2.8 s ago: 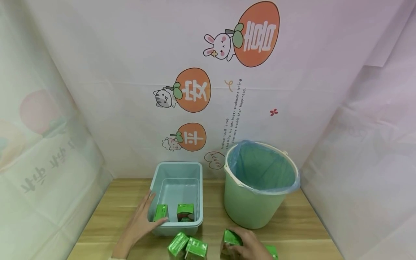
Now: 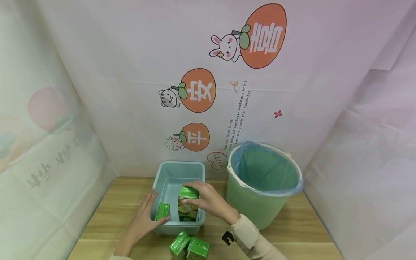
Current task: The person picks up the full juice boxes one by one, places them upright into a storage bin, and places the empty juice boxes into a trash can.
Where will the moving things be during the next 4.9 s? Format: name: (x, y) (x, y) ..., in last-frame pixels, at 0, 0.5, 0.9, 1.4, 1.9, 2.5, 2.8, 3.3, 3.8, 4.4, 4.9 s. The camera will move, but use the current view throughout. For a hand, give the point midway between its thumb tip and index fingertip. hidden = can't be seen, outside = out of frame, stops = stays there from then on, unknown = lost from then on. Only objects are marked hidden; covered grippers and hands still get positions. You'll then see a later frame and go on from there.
green juice box: (188, 201) (181, 192) (175, 188) (171, 185) (171, 187) (169, 194) (169, 196) (169, 197) stops
right hand: (186, 194) (179, 187) (173, 184) (170, 180) (170, 182) (168, 191) (169, 194) (171, 196) stops

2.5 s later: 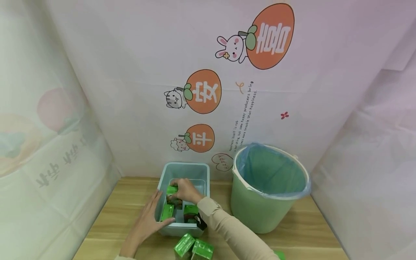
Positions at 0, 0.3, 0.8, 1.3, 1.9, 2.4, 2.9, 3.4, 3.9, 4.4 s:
right hand: (173, 192) (174, 195) (175, 197) (176, 198) (175, 200) (175, 199) (176, 195) (178, 193) (179, 192) (184, 194)

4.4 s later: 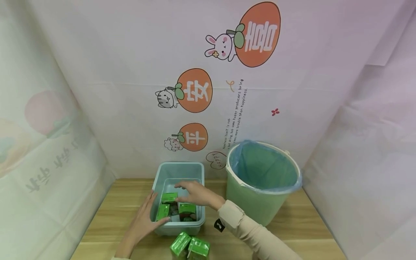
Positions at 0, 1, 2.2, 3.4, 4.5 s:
right hand: (178, 193) (197, 208) (232, 229) (247, 242) (263, 254)

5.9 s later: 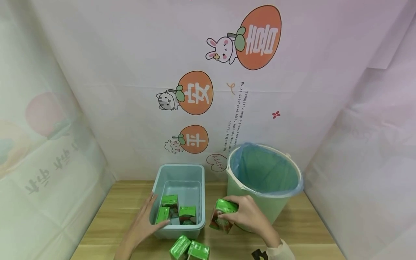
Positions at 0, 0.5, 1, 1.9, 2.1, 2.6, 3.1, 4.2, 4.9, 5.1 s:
green juice box: (224, 214) (211, 203) (200, 192) (181, 185) (180, 185) (180, 187) (183, 188) (190, 189) (189, 196) (189, 197)
right hand: (224, 209) (211, 197) (199, 185) (180, 180) (179, 180) (180, 182) (183, 183) (191, 183) (191, 195) (192, 198)

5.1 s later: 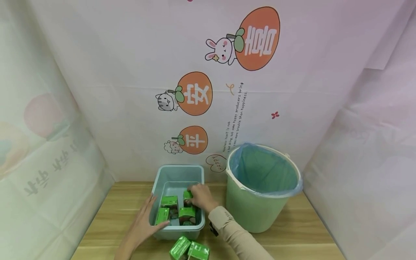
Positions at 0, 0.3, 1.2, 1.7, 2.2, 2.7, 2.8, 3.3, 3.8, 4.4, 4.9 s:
right hand: (191, 199) (191, 201) (189, 201) (190, 201) (190, 200) (194, 194) (195, 193) (196, 188) (198, 189) (212, 186) (225, 182)

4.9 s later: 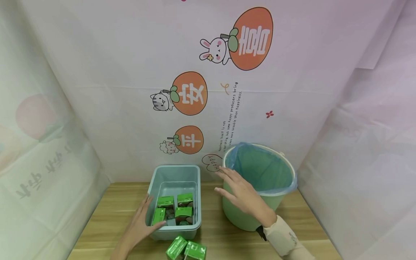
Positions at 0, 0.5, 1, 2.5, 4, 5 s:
left hand: (163, 208) (163, 208) (163, 208) (163, 209) (167, 230) (173, 249)
right hand: (220, 181) (242, 180) (256, 178) (279, 177) stops

